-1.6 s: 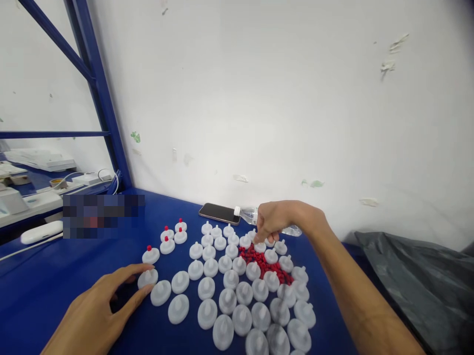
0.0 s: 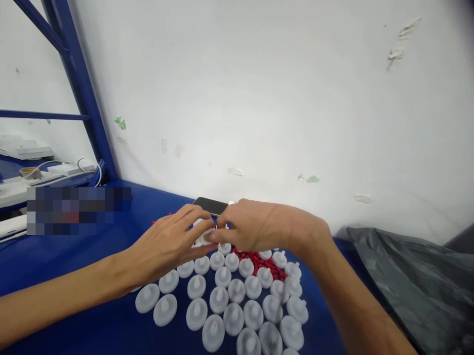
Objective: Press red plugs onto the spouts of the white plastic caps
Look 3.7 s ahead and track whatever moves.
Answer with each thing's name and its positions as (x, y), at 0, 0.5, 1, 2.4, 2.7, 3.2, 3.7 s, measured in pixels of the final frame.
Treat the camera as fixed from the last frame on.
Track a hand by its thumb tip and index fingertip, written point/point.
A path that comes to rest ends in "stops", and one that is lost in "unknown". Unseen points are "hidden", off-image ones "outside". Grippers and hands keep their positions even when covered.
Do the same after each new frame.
white plastic spout cap: (204, 233) (194, 249) (163, 247) (168, 250) stops
white plastic spout cap: (152, 244) (152, 244) (152, 244) (152, 244) (145, 246) (160, 232) (183, 227)
left hand: (212, 240)/(213, 227) (196, 248)/(193, 242) (171, 264)/(164, 244) (162, 231)/(161, 234) (155, 239)/(144, 236) (159, 236)/(163, 230) (181, 238)/(189, 219)
right hand: (212, 238)/(228, 247) (204, 253)/(220, 265) (213, 241)/(219, 247) (249, 241)/(242, 241) (242, 244)/(238, 244) (221, 238)/(232, 243) (181, 239)/(199, 239)

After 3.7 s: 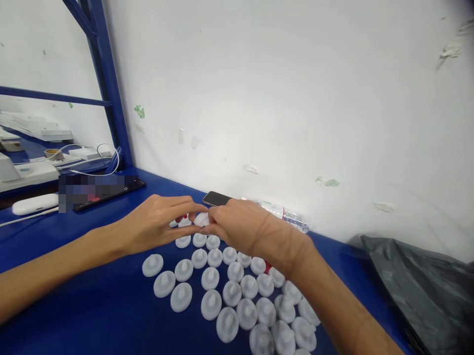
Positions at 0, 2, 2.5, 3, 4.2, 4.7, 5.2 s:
white plastic spout cap: (201, 219) hidden (163, 238) stops
white plastic spout cap: (171, 220) (171, 220) (171, 220) (174, 209) (191, 219) (189, 227) (162, 248)
left hand: (200, 229)/(207, 212) (177, 216)/(170, 222) (179, 213)/(175, 208) (181, 210)/(173, 206) (195, 227)/(196, 218) (196, 230)/(192, 230) (177, 255)/(152, 278)
right hand: (201, 230)/(216, 233) (262, 236)/(257, 239) (258, 235)/(253, 240) (257, 232)/(262, 240) (208, 232)/(211, 243) (208, 238)/(217, 250) unknown

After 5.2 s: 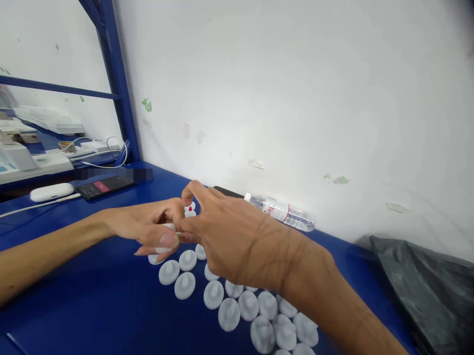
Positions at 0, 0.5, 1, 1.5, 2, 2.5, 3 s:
white plastic spout cap: (166, 237) (176, 174) (171, 188) (182, 196) (197, 207) (200, 208) (182, 219)
left hand: (181, 244)/(156, 265) (187, 178)/(188, 184) (180, 190)/(176, 195) (185, 208)/(194, 200) (194, 214)/(195, 209) (200, 218)/(208, 205) (188, 210)/(185, 231)

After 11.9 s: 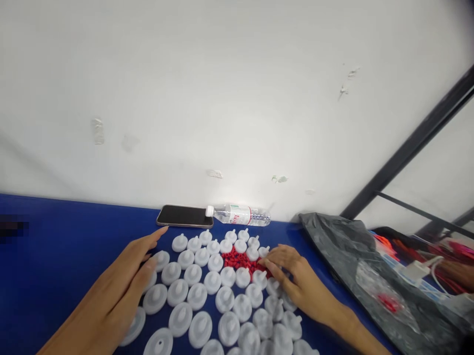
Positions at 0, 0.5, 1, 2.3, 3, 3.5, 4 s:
white plastic spout cap: hidden hidden hidden hidden (155, 270) (156, 283) hidden
right hand: (269, 266)/(261, 268) (268, 265)/(263, 274) (266, 267)/(263, 270) (274, 270)/(271, 267) (278, 281)/(271, 278) (279, 280)/(273, 279) (277, 287)/(272, 282)

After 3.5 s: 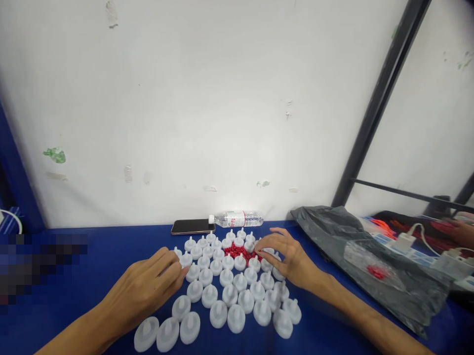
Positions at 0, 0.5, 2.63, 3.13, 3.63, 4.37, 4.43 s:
white plastic spout cap: (176, 254) hidden (208, 277) (199, 271) (160, 240) (151, 254) hidden
right hand: (261, 253)/(256, 252) (259, 256)/(254, 252) (222, 288)/(210, 289) (219, 283)/(203, 281) (247, 235)/(240, 233) (246, 245)/(244, 250) (246, 245)/(243, 249)

